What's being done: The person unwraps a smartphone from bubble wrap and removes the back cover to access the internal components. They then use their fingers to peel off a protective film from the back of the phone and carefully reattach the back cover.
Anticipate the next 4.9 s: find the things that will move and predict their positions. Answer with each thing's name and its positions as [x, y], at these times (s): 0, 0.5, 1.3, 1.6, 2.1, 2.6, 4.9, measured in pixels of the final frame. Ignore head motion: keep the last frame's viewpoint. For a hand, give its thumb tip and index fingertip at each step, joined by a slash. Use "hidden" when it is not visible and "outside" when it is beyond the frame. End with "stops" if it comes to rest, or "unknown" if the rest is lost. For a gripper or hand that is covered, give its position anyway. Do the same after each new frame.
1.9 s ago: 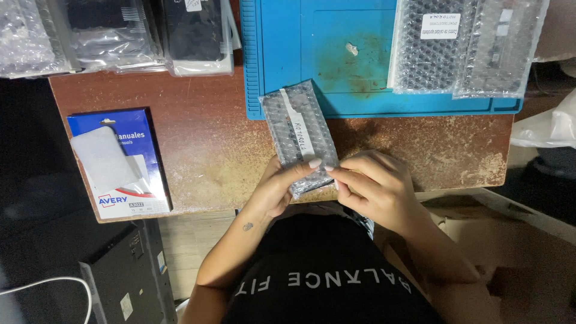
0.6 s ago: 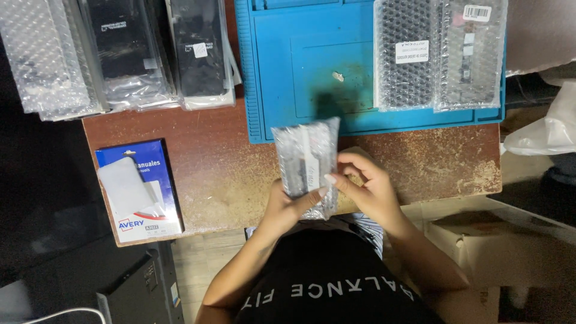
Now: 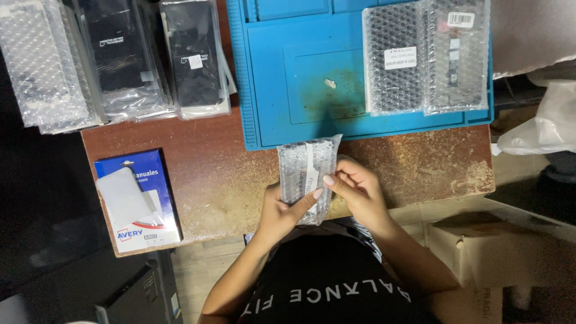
bubble-wrapped phone screen with tape label: [307, 178] [313, 182] [375, 93] [398, 63] [396, 59] [395, 62] [389, 63]
black phone screen assembly: [118, 47] [118, 47] [118, 47] [118, 47] [118, 47] [118, 47] [267, 9]
clear plastic sleeve: [120, 50] [120, 50] [120, 50] [120, 50] [120, 50] [120, 50] outside
left hand: [317, 197]/[312, 198] [320, 193]/[300, 208] [324, 84]/[325, 54] [313, 100]/[312, 84] [275, 93]/[276, 85] [254, 93]/[253, 82] [251, 64]/[239, 5]
right hand: [325, 177]/[322, 176] [329, 184]/[323, 168] [392, 141]/[378, 141] [405, 109]/[397, 118] [405, 105]/[409, 119] [405, 110]/[391, 118] unknown

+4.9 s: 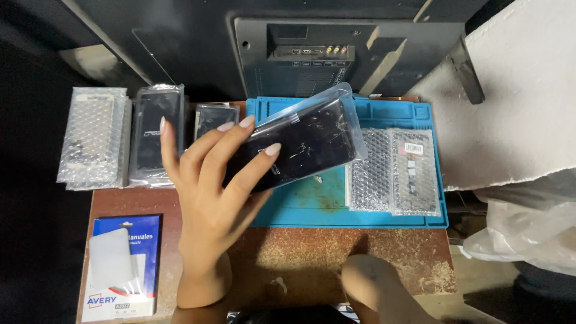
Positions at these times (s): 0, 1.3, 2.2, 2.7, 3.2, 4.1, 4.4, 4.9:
black phone screen assembly: [286, 147] [229, 121] [183, 162] [225, 167] [309, 168] [324, 165] [329, 165] [332, 184]
clear plastic sleeve: [292, 142] [221, 115] [137, 151] [70, 166] [70, 124] [285, 199] [261, 180] [261, 180]
left hand: [272, 180]/[272, 147] [198, 151]/[252, 110] [196, 188]/[121, 125] [105, 180]/[50, 134] [115, 132]/[72, 117] [278, 182]/[272, 185] [275, 219]/[273, 189] [261, 231]/[255, 233]

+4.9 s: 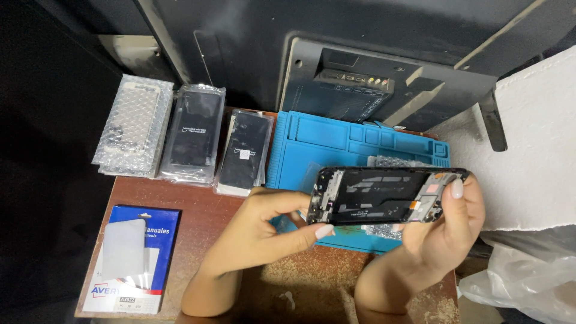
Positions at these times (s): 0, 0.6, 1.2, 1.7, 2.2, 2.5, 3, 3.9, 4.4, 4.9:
black phone screen assembly: [387, 195] [387, 206] [389, 211] [389, 215] [395, 220] stops
left hand: [328, 230]/[319, 232] [325, 229]/[295, 239] [324, 230]/[284, 238] [324, 231]/[304, 238] [320, 240]/[301, 243] [324, 234]/[303, 242] [322, 239]/[298, 241] [326, 245]/[303, 240] [327, 238]/[303, 238] [326, 238]/[304, 238]
right hand: [455, 183]/[433, 183] [453, 192]/[442, 214] [441, 203]/[449, 210] [456, 200]/[451, 229] [468, 206]/[454, 227] [466, 211]/[450, 228] [462, 209]/[447, 227] [460, 204]/[450, 223] [462, 209]/[454, 226] [462, 210]/[454, 225]

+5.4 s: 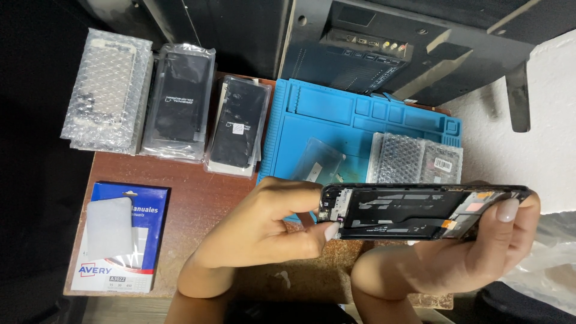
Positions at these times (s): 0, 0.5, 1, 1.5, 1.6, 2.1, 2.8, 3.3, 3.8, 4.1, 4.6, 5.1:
black phone screen assembly: [416, 212] [416, 210] [415, 207] [408, 195] [402, 188] [396, 181] [413, 174] [411, 180] [420, 177] [424, 176] [425, 173] [414, 171]
left hand: [336, 227]/[316, 229] [336, 220]/[311, 228] [341, 223]/[334, 224] [337, 197]/[328, 213] [335, 193]/[325, 208] [336, 208]/[336, 200] [332, 215]/[332, 165] [350, 212]/[347, 183] [358, 211]/[350, 171] [361, 216]/[351, 160] [360, 204]/[347, 184] [374, 204]/[360, 194]
right hand: [505, 206]/[481, 216] [502, 204]/[483, 225] [492, 198]/[480, 222] [488, 208]/[483, 213] [487, 209]/[466, 192] [440, 202]/[463, 164] [458, 194]/[486, 158] [457, 199]/[487, 161] [469, 192]/[498, 156] [471, 190]/[500, 157] [468, 193]/[504, 168] [457, 193]/[490, 163]

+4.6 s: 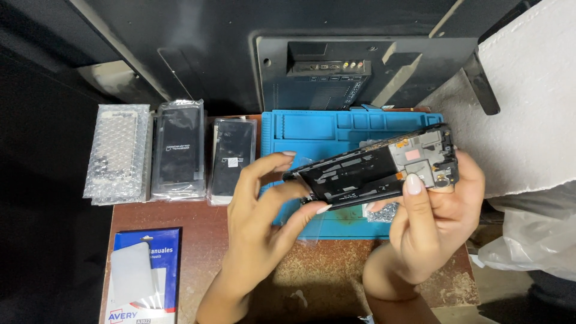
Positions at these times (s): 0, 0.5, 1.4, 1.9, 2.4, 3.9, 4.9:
black phone screen assembly: [373, 170] [365, 171] [360, 175] [350, 183] [334, 195] [327, 219] [325, 223]
left hand: [321, 207]/[307, 192] [333, 205]/[321, 199] [318, 218]/[324, 222] [325, 229]/[326, 208] [326, 225]/[319, 178] [320, 207]/[314, 196] [330, 223]/[317, 205]
right hand: [416, 181]/[446, 153] [407, 183]/[433, 151] [401, 182]/[426, 151] [381, 186]/[400, 153] [364, 195]/[375, 162] [351, 211]/[351, 184] [350, 212]/[350, 186]

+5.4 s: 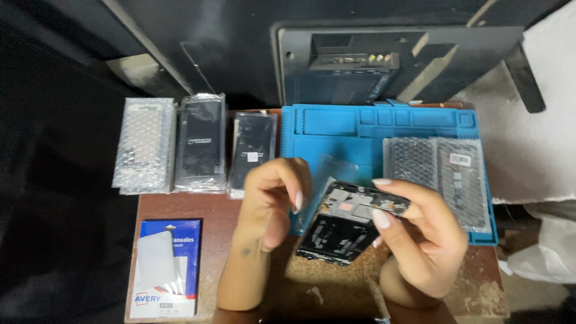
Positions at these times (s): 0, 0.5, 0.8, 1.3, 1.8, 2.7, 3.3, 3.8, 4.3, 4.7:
black phone screen assembly: [347, 222] [351, 219] [344, 219] [347, 215] [349, 219] [343, 216] [343, 220] [339, 226] [336, 225] [333, 229]
left hand: [275, 237]/[295, 202] [270, 246]/[303, 210] [341, 208]/[329, 197] [342, 200]/[325, 202] [296, 187]/[300, 187] [342, 205]/[337, 194] [340, 209]/[340, 193] [337, 228]/[346, 193] [337, 214]/[342, 193] [330, 218]/[339, 196]
right hand: [377, 215]/[383, 184] [384, 210]/[395, 180] [374, 214]/[382, 184] [374, 212]/[384, 183] [382, 213]/[393, 183] [370, 214]/[378, 186] [369, 215]/[377, 185] [369, 220]/[375, 191] [365, 221]/[370, 193] [362, 222]/[364, 196]

